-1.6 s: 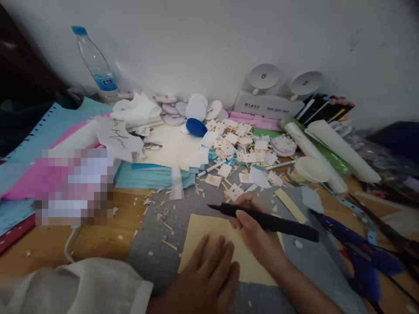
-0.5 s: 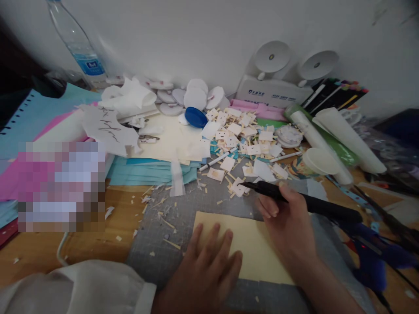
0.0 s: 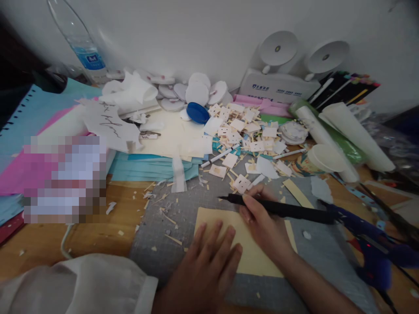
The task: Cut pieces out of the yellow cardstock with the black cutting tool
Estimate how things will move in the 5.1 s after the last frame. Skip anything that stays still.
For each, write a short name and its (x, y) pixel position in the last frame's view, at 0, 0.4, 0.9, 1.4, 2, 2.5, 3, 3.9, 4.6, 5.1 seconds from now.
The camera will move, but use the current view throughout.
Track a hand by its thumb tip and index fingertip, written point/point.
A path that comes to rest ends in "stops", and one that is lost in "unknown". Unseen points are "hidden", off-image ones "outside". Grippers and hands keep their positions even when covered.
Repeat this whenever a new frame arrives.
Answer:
black utility knife: (278, 208) (250, 249) (239, 258) (237, 259) (235, 258) (237, 257) (241, 247) (301, 223) (288, 213) (252, 211)
left hand: (231, 282)/(240, 249) (233, 285)/(237, 258) (234, 285)/(236, 261) (234, 284)/(236, 262) (235, 291)/(234, 267) (233, 281)/(235, 259) (223, 268)/(222, 242) (217, 271)/(222, 239) (216, 259)/(222, 239) (217, 252)/(221, 241)
right hand: (242, 193)/(250, 204) (220, 219)/(214, 209) (212, 237)/(198, 231) (212, 235)/(198, 229) (212, 233)/(200, 224) (213, 230)/(199, 222) (212, 231)/(202, 220) (265, 193)/(258, 178) (251, 193)/(254, 197) (222, 200)/(233, 213)

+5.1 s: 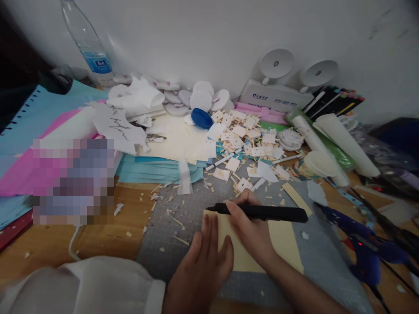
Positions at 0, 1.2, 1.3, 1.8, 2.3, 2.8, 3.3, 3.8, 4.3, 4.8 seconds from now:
black utility knife: (258, 212) (259, 213) (258, 213) (257, 215) (259, 219) (261, 219) (267, 218) (267, 216) (271, 216) (271, 216)
left hand: (223, 253)/(227, 241) (222, 259)/(227, 241) (222, 260)/(227, 241) (222, 266)/(227, 241) (221, 259)/(227, 241) (222, 263)/(226, 241) (223, 263)/(227, 240) (224, 256)/(228, 240) stops
right hand: (229, 201)/(239, 214) (227, 202)/(237, 214) (227, 202)/(237, 213) (224, 203)/(235, 214) (225, 206)/(238, 217) (228, 206)/(241, 217) (235, 207)/(248, 216) (236, 205)/(249, 217) (240, 205)/(253, 216) (240, 207)/(252, 216)

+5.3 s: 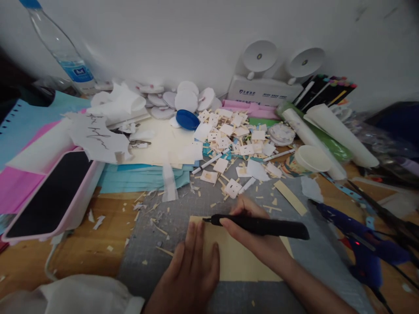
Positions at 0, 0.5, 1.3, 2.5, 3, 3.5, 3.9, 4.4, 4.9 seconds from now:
black utility knife: (257, 225) (258, 225) (263, 221) (269, 216) (272, 220) (273, 228) (279, 227) (284, 223) (289, 214)
left hand: (216, 269)/(216, 246) (211, 265)/(215, 248) (214, 272)/(216, 247) (212, 273)/(216, 247) (213, 272)/(216, 248) (209, 269)/(215, 247) (211, 268)/(215, 247) (211, 271)/(215, 247) outside/(216, 243)
right hand: (223, 218)/(236, 223) (224, 215)/(238, 223) (229, 213)/(244, 221) (235, 210)/(252, 218) (238, 212)/(254, 220) (239, 215)/(252, 225) (244, 216)/(259, 226) (248, 214)/(263, 223) (257, 202)/(263, 208)

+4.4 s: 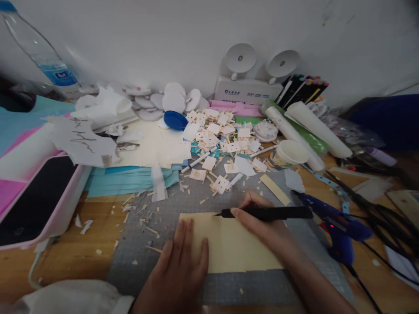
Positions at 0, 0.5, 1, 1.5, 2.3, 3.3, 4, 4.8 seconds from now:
black utility knife: (264, 213) (268, 205) (264, 223) (243, 233) (235, 232) (244, 238) (266, 210) (276, 214)
yellow cardstock sheet: (228, 243) (228, 243) (224, 250) (233, 251) (222, 251) (220, 253) (222, 247) (227, 241)
thin yellow cardstock strip: hidden hidden hidden (203, 224) (198, 216) (200, 218) hidden hidden
left hand: (201, 266)/(204, 242) (206, 310)/(204, 239) (191, 237)/(196, 229) (206, 229)/(202, 220) (197, 222)/(200, 219) (188, 218)/(193, 223) (186, 218)/(194, 216) outside/(228, 252)
right hand: (232, 208)/(247, 215) (240, 196)/(247, 201) (236, 206)/(236, 194) (217, 218)/(211, 208) (209, 214)/(207, 206) (213, 222)/(214, 211) (236, 190)/(235, 183) (238, 201)/(242, 205)

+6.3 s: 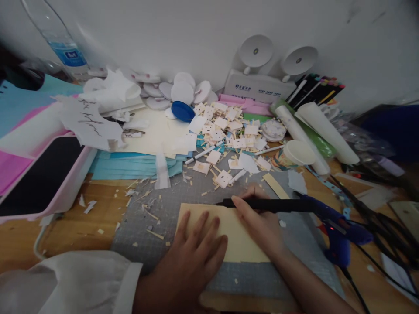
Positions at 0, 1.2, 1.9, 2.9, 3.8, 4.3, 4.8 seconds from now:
black utility knife: (266, 205) (266, 206) (269, 208) (318, 209) (272, 215) (253, 229) (261, 221)
yellow cardstock sheet: (225, 233) (225, 233) (225, 233) (225, 233) (225, 233) (223, 244) (220, 244)
thin yellow cardstock strip: hidden hidden hidden hidden hidden (220, 213) (227, 197)
right hand: (232, 195)/(243, 207) (232, 198)/(242, 207) (233, 200)/(244, 210) (266, 185)/(275, 194) (244, 192)/(248, 180) (226, 213)/(224, 203) (233, 203)/(238, 192)

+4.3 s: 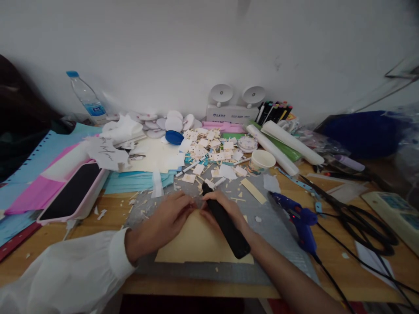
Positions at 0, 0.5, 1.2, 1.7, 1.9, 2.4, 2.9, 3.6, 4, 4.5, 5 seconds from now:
black utility knife: (225, 220) (230, 212) (238, 197) (195, 175) (177, 193) (161, 202) (237, 188) (231, 175) (228, 183) (223, 181) (215, 196)
yellow cardstock sheet: (206, 237) (205, 240) (195, 247) (191, 242) (191, 242) (191, 242) (193, 238) (208, 235) stops
thin yellow cardstock strip: (198, 208) (205, 197) (217, 196) hidden hidden hidden hidden hidden hidden hidden hidden
left hand: (190, 206)/(196, 213) (185, 221)/(190, 213) (169, 225)/(180, 227) (164, 213)/(173, 205) (174, 217)/(179, 208) (166, 228)/(182, 215) (182, 290)/(203, 251) outside/(209, 245) (197, 288)/(208, 245) (199, 275)/(204, 255) (198, 273)/(204, 257)
right hand: (204, 209)/(202, 201) (209, 201)/(212, 192) (216, 185)/(223, 175) (184, 172)/(184, 155) (180, 188)/(165, 172) (208, 196)/(203, 178) (238, 198)/(233, 200) (236, 185)/(235, 174) (224, 185)/(232, 176) (205, 198)/(206, 198) (206, 195)/(207, 189)

